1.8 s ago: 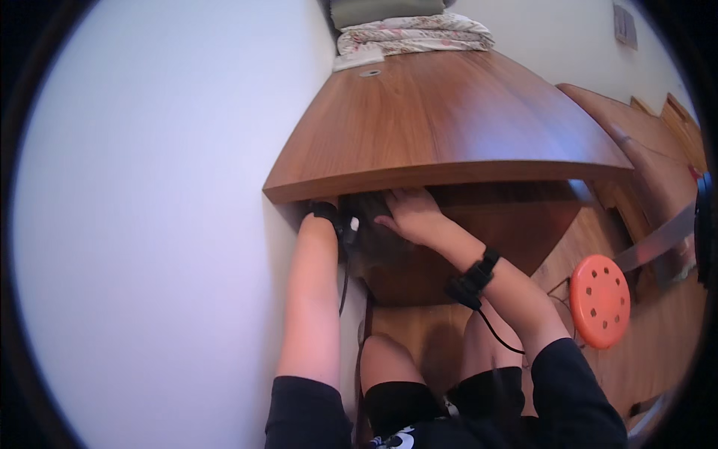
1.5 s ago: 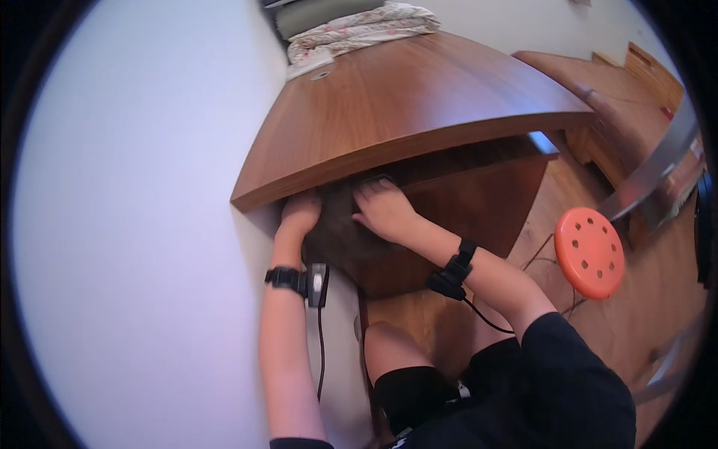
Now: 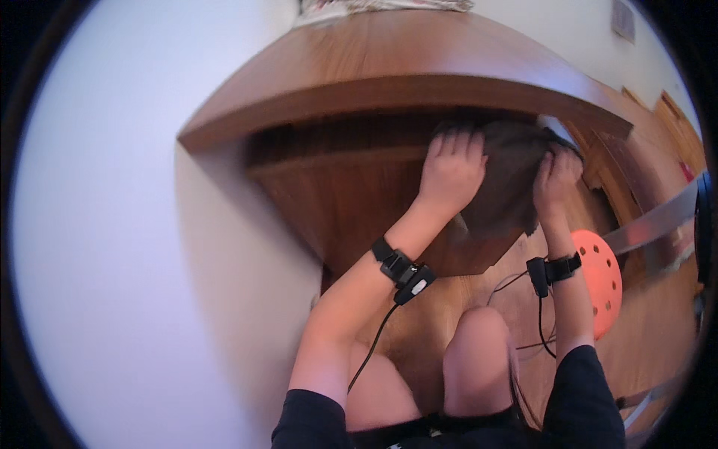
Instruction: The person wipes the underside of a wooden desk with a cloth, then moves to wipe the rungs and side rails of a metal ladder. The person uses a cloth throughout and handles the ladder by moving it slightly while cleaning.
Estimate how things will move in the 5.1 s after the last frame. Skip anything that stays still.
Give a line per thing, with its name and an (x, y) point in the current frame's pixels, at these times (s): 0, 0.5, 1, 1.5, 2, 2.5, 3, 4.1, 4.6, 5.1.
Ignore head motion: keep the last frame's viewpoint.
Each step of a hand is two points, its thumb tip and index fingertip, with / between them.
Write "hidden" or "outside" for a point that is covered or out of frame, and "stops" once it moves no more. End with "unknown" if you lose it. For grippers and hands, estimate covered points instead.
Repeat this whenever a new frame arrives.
gray-brown cleaning cloth: (508, 177) (389, 181) (346, 211) (313, 187) (355, 262) (363, 278) (438, 288) (459, 287) (478, 294) (471, 278)
left hand: (484, 161)/(479, 134) (373, 197)/(344, 179) (341, 247)/(325, 230) (310, 186)/(295, 167) (357, 290)/(346, 277) (352, 311)/(351, 298) (400, 320)/(406, 303) (424, 313)/(430, 294) (432, 316)/(446, 293) (444, 293)/(455, 277)
right hand: (548, 154)/(553, 142) (393, 197)/(388, 173) (347, 229)/(332, 217) (287, 159)/(280, 139) (360, 260)/(342, 262) (370, 268)/(354, 265) (457, 284)/(453, 275) (479, 285)/(473, 279) (497, 295)/(496, 275) (473, 272)/(493, 265)

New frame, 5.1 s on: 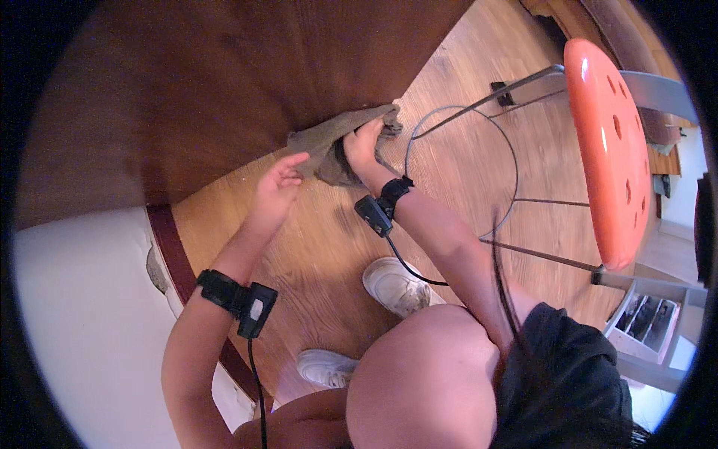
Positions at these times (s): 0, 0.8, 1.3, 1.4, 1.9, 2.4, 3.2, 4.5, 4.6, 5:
gray-brown cleaning cloth: (339, 141) (329, 66) (342, 116) (326, 108) outside (144, 70) hidden (167, 184) (201, 176) (253, 127)
left hand: (294, 189)/(305, 157) (206, 172)/(208, 134) (266, 158)/(286, 147) (228, 130)/(247, 114) unknown
right hand: (347, 125)/(375, 107) (326, 26)/outside (334, 92)/(383, 64) (335, 68)/(403, 42) unknown

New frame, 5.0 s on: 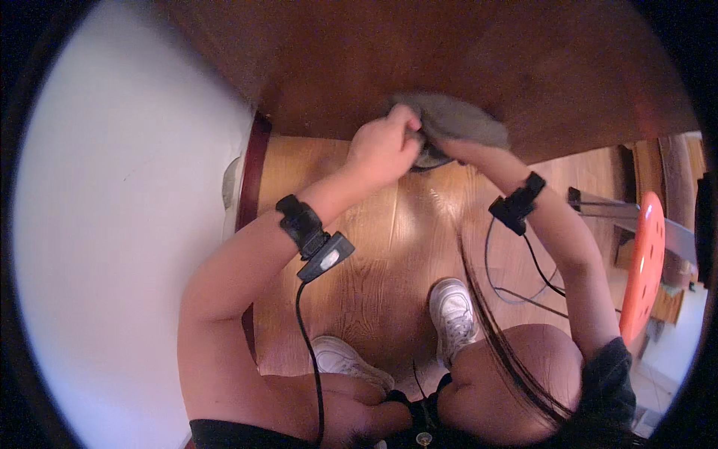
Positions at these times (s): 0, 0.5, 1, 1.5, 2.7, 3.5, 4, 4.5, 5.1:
gray-brown cleaning cloth: (447, 126) (549, 109) (475, 175) (602, 148) (374, 214) (509, 247) (580, 380) (633, 337) (564, 319)
orange round stool: (644, 267) (644, 267) (644, 267) (644, 267) (644, 267) (644, 267) (644, 267) (629, 267) (438, 272)
left hand: (407, 136)/(411, 125) (477, 125)/(492, 120) (459, 184)/(456, 185) (600, 153)/(590, 146) (444, 192)/(418, 193) (505, 232)/(507, 223) (613, 320)/(597, 298) (625, 255)/(599, 257) (311, 332)/(290, 284)
right hand: (430, 128)/(420, 114) (502, 85)/(547, 45) (460, 184)/(459, 167) (471, 180)/(470, 169) (367, 167)/(354, 152) (497, 241)/(486, 234) (571, 363)/(563, 353) (647, 313)/(637, 316) (587, 278)/(555, 277)

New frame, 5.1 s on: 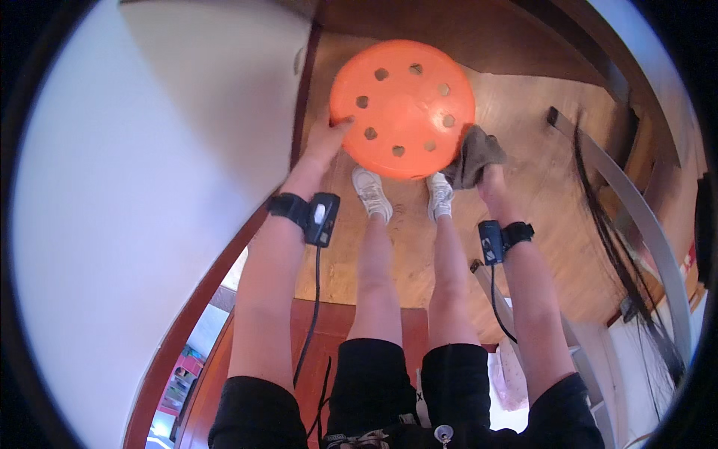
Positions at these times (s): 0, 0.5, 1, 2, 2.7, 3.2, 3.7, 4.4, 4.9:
gray-brown cleaning cloth: (475, 157) (450, 202) (394, 411) outside (378, 434) outside (625, 387) (665, 332) (675, 366)
orange round stool: (402, 109) (361, 100) (349, 154) stops
left hand: (351, 120)/(344, 106) (324, 142)/(318, 123) (308, 428)/(307, 437) (150, 411)/(157, 396) (192, 422)/(200, 394) outside (657, 363)/(673, 342) (647, 319)/(659, 325) unknown
right hand: (486, 138)/(476, 135) (467, 188)/(458, 177) (414, 373)/(475, 324) unknown

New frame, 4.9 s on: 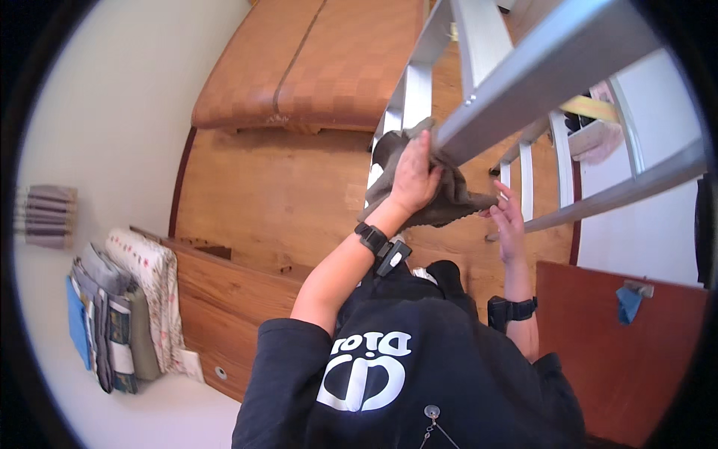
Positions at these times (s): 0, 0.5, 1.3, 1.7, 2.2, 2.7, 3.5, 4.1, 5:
gray-brown cleaning cloth: (432, 191) (427, 209) (421, 202) (403, 193) (420, 204) (418, 184) (397, 194) (398, 204) (385, 216)
left hand: (435, 168)/(421, 130) (407, 187)/(404, 161) (400, 182)/(399, 156) (385, 187)/(383, 164) (387, 187)/(388, 171) (396, 179)/(380, 146) (372, 196)/(364, 173) (374, 195)/(363, 180) (355, 204)/(352, 196)
right hand: (491, 209)/(495, 183) (458, 237)/(462, 223) (436, 221)/(442, 213) (402, 219)/(407, 213) (443, 218)/(450, 207) (423, 185)/(433, 176) (395, 197)/(399, 192) (393, 196)/(396, 194) (393, 233)/(395, 228)

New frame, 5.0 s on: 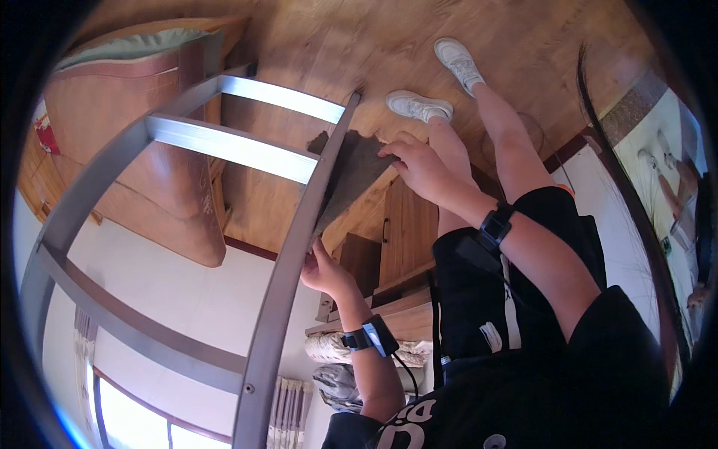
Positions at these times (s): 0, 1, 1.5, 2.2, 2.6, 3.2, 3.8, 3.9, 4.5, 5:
gray-brown cleaning cloth: (352, 171) (317, 192) (315, 193) (333, 215) (314, 191) (293, 254) (291, 249) (301, 217) (324, 171) (325, 187)
left hand: (315, 239)/(301, 237) (285, 277)/(268, 272) (289, 273)/(265, 272) (313, 269)/(304, 279) (282, 286)/(271, 288) (276, 259)/(257, 252) (282, 243)/(267, 234) (271, 262)/(254, 249) (288, 235)/(269, 218) (302, 227)/(285, 215)
right hand: (391, 163)/(381, 154) (325, 199)/(312, 198) (326, 197)/(309, 197) (370, 181)/(356, 178) (314, 240)/(303, 243) (309, 245)/(300, 248) (301, 245)/(291, 248) (300, 255)/(290, 262) (288, 197)/(282, 198) (313, 222)/(300, 219)

